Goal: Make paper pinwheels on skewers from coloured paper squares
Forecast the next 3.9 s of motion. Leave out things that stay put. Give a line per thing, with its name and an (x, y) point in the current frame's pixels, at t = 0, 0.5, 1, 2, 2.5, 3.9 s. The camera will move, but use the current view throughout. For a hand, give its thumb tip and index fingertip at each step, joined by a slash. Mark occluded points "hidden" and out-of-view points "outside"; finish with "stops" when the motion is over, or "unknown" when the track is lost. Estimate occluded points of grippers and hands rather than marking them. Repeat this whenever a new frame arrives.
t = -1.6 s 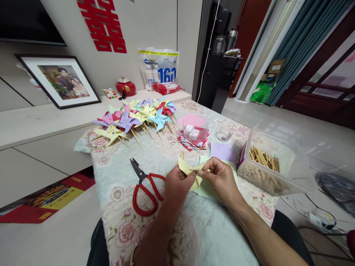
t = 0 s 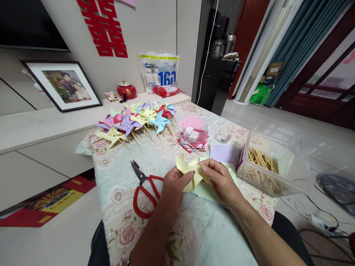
yellow paper pinwheel: (192, 171) (194, 175) (194, 182) (190, 201) (217, 243) outside
wooden skewer: hidden hidden (186, 159) (181, 185) (178, 205) hidden
left hand: (198, 171)/(195, 165) (201, 173)/(198, 165) (165, 160)/(170, 160) unknown
right hand: (201, 167)/(198, 168) (195, 174)/(198, 176) (197, 182)/(197, 185) (197, 204)/(194, 207) (222, 246)/(218, 237) outside

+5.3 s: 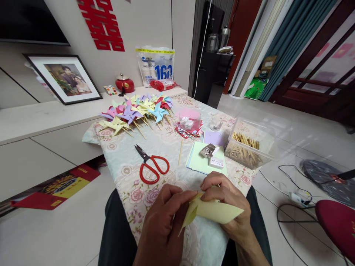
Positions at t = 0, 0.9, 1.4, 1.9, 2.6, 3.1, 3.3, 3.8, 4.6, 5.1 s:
yellow paper pinwheel: (206, 208) (206, 208) (205, 206) (203, 203) (201, 202) (202, 203) (201, 202) (205, 206) (210, 210) (212, 212)
left hand: (187, 213)/(200, 193) (183, 214)/(199, 194) (186, 213)/(198, 195) (186, 209)/(198, 193) (183, 209)/(195, 193) (183, 210)/(196, 193) (180, 213)/(194, 193) (176, 214)/(194, 195) (183, 219)/(195, 198) (185, 215)/(197, 200)
right hand: (207, 201)/(202, 203) (205, 200)/(203, 203) (206, 196)/(203, 200) (206, 194)/(201, 199) (206, 193)/(200, 198) (206, 193)/(200, 198) (206, 192)/(199, 199) (206, 195)/(203, 199) (209, 201)/(203, 199) (211, 203)/(204, 200)

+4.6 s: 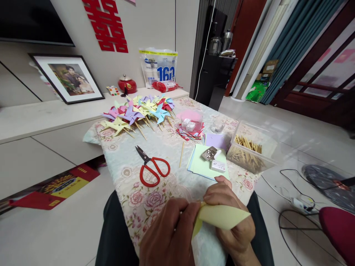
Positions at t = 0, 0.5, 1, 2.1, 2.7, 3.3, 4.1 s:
yellow paper pinwheel: (213, 216) (215, 219) (215, 219) (188, 184) (187, 174) (182, 152) (183, 154)
left hand: (185, 226)/(197, 204) (187, 222)/(199, 206) (185, 221)/(198, 205) (190, 185)/(188, 186) (191, 174)/(187, 176) (185, 152)/(181, 154) (186, 153)/(182, 157)
right hand: (212, 207)/(205, 205) (214, 209)/(206, 206) (213, 209)/(205, 207) (191, 183)/(192, 180) (190, 173)/(189, 169) (192, 132)/(188, 128) (189, 147)/(182, 149)

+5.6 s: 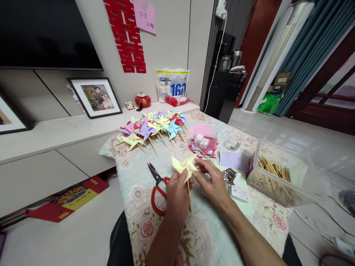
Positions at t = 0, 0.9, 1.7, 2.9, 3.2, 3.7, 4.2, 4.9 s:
yellow paper pinwheel: (186, 166) (188, 161) (188, 158) (188, 157) (185, 158) (185, 147) (161, 129) (157, 130)
wooden skewer: (189, 195) hidden (194, 169) (196, 168) (193, 172) (190, 163) (167, 141) (162, 142)
left hand: (190, 169)/(187, 168) (190, 172)/(184, 170) (177, 169)/(172, 161) (178, 171)/(169, 162) (193, 170)/(194, 168) (185, 170)/(184, 167) (181, 178)/(185, 168) (181, 177)/(183, 167)
right hand: (196, 171)/(194, 162) (184, 186)/(189, 190) (196, 174)/(197, 181) (200, 172)/(198, 177) (193, 173)/(192, 182) (190, 167)/(193, 176) (166, 145)/(168, 147) (162, 146)/(165, 147)

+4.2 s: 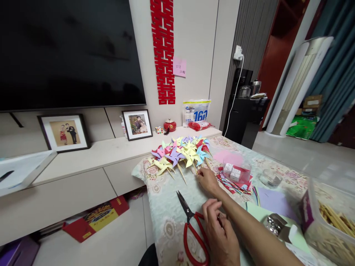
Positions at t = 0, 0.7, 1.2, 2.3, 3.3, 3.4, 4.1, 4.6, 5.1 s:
right hand: (195, 173)/(197, 175) (190, 172)/(192, 174) (192, 174)/(194, 175) outside (267, 191)/(265, 188) (267, 191)/(265, 187) (272, 195)/(267, 186) (275, 192)/(267, 186) (274, 193)/(267, 186)

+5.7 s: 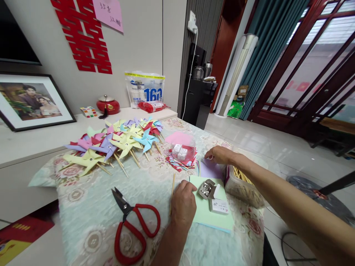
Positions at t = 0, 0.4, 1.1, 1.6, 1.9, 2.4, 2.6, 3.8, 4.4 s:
purple paper square: (211, 168) (211, 168) (211, 168) (210, 166) (210, 161) (190, 177) (185, 211) outside (173, 255)
left hand: (186, 193)/(196, 191) (186, 193)/(196, 191) (186, 193)/(196, 191) (186, 194)/(196, 191) (186, 193)/(196, 191) (172, 172)/(179, 174) (156, 194)/(167, 190) outside outside/(157, 261)
right hand: (212, 162)/(205, 159) (212, 166)/(208, 162) (212, 171)/(211, 166) (211, 167)/(211, 163) (212, 160)/(214, 157) (194, 175)/(196, 173) (187, 208)/(188, 201) outside/(179, 262) (189, 252)/(181, 231)

